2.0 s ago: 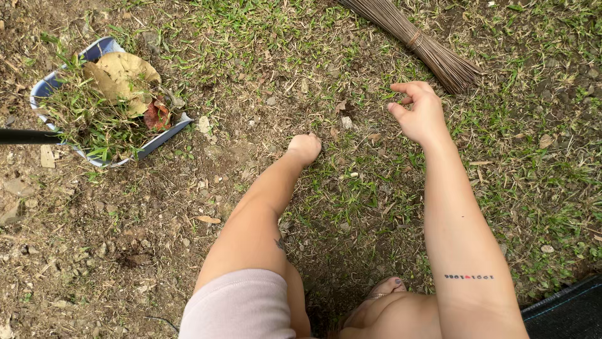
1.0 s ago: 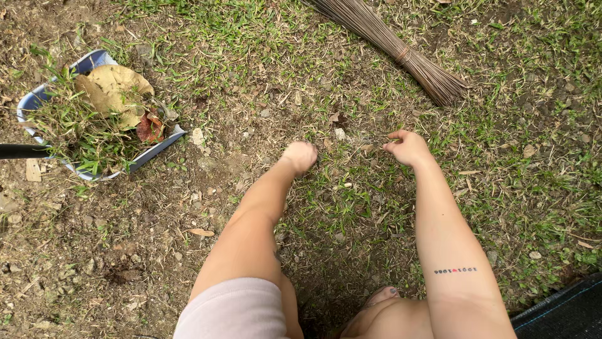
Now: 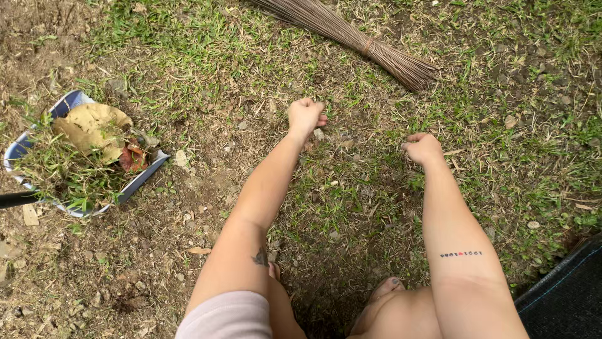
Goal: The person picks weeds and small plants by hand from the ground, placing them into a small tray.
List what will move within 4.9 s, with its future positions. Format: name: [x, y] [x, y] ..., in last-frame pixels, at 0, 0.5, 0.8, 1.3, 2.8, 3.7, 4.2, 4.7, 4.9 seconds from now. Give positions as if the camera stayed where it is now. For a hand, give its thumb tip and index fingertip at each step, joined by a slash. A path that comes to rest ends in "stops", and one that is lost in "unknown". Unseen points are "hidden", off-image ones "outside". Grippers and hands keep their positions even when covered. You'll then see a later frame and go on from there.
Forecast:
tuft of green grass weeds: hidden [400, 138] [396, 137] [401, 142] [400, 154] [393, 159] [379, 161] [381, 167] [382, 165]
left hand: [320, 105]/[317, 111] [320, 147]/[312, 140] [310, 149]/[309, 146] [322, 120]/[320, 121] [354, 162]/[349, 147] [352, 162]/[352, 161] [314, 117]/[309, 110] [306, 120]/[294, 127] [308, 120]/[296, 126]
right hand: [402, 147]/[409, 141] [396, 142]/[402, 132] [391, 142]/[398, 132] [393, 147]/[399, 137] [393, 159]/[398, 148] [385, 161]/[390, 150] [378, 163]/[381, 156] [377, 171]/[382, 169] [378, 168]/[385, 169]

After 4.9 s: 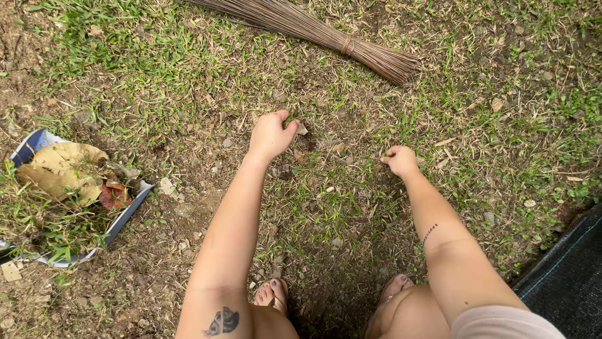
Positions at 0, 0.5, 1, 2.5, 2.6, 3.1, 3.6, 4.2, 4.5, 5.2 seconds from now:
small clump of grass and dry weeds: hidden hidden hidden hidden hidden hidden [296, 142] [306, 143] [326, 147] [347, 148]
tuft of green grass weeds: [385, 154] [382, 159] [380, 161] hidden hidden hidden [440, 154] [426, 125] [426, 114] [408, 115]
left hand: [297, 122]/[285, 129] [296, 124]/[285, 130] [298, 127]/[289, 130] [290, 139]/[279, 140] [290, 139]/[280, 140] [291, 140]/[285, 135] [299, 144]/[296, 133] [319, 145]/[303, 148] [337, 149]/[324, 156] [357, 151]/[344, 157]
right hand: [381, 158]/[388, 158] [382, 165]/[384, 160] [376, 162]/[383, 163] [378, 175]/[379, 172] [380, 178]/[379, 177] [376, 176]/[375, 176] [441, 157]/[444, 164] [418, 127]/[431, 128] [427, 122]/[428, 124] [400, 114]/[425, 115]

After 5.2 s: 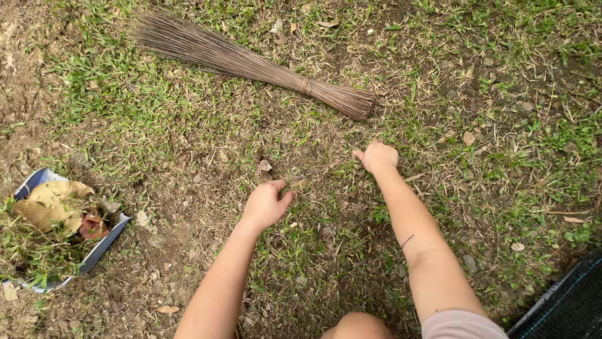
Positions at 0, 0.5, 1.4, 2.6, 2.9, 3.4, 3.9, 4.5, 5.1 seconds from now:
small clump of grass and dry weeds: [284, 190] [279, 191] [296, 194] [297, 195] [303, 200] [302, 202] [300, 198] [304, 199] [310, 203]
tuft of green grass weeds: [361, 153] [394, 143] [379, 167] [436, 196] [379, 201] [386, 198] [405, 208] [391, 209] [412, 202]
left hand: [293, 193]/[282, 199] [289, 191]/[276, 198] [306, 198]/[293, 201] [309, 199]/[297, 200] [317, 203]/[299, 204] [310, 206]/[298, 208] [308, 204]/[297, 205] [316, 203]/[302, 204] [321, 207]/[306, 209]
right hand: [352, 152]/[379, 152] [398, 149]/[402, 149] [379, 175]/[384, 176] [439, 197]/[440, 197] [368, 205]/[387, 206] [385, 210]/[386, 209] [409, 215]/[412, 215] [388, 210]/[397, 213] [406, 198]/[418, 219]

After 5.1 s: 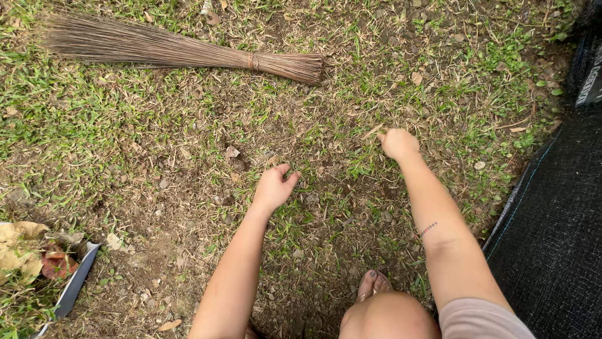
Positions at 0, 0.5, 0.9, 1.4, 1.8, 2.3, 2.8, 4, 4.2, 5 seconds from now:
small clump of grass and dry weeds: [287, 174] [281, 177] [270, 182] [272, 179] [270, 190] [286, 186] [281, 191] [171, 212] [120, 235] hidden
tuft of green grass weeds: [381, 135] [378, 139] [384, 138] [375, 136] [384, 161] [417, 150] [400, 150] [220, 163] [155, 181] hidden
left hand: [299, 174]/[286, 182] [293, 176]/[282, 183] [282, 180]/[272, 184] [281, 180]/[271, 189] [278, 188]/[274, 189] [296, 188]/[288, 190] [291, 190]/[281, 198] [180, 208]/[185, 208] [127, 224]/[129, 230] [164, 190]/[129, 168]
right hand: [375, 133]/[392, 147] [377, 145]/[380, 148] [382, 142]/[386, 147] [371, 141]/[379, 147] [382, 157]/[385, 164] [413, 156]/[418, 152] [389, 154]/[397, 158] [224, 167]/[230, 159] [158, 195]/[166, 184] [187, 143]/[190, 135]

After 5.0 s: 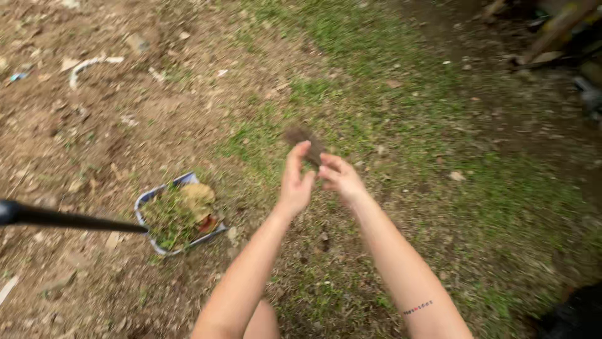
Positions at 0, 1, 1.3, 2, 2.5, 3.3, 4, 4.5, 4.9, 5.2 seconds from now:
left hand: [312, 174]/[311, 152] [521, 238]/[547, 234] outside outside outside outside outside outside outside outside
right hand: [325, 165]/[324, 163] [492, 268]/[521, 264] outside/[548, 291] outside outside outside outside outside outside outside

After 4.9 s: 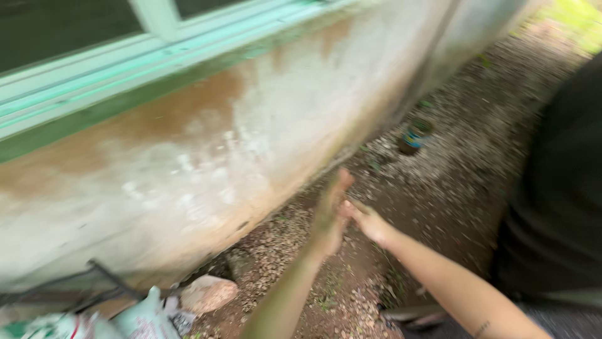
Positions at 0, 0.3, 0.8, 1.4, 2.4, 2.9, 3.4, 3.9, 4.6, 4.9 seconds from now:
left hand: [336, 208]/[347, 176] [349, 236]/[344, 203] [274, 198]/[290, 183] [210, 155]/[224, 139] [196, 290]/[195, 299] outside outside outside outside outside
right hand: [348, 207]/[341, 197] [339, 199]/[313, 203] [291, 234]/[270, 203] [270, 181]/[259, 160] [188, 209]/[191, 215] [165, 315]/[165, 328] outside outside outside outside

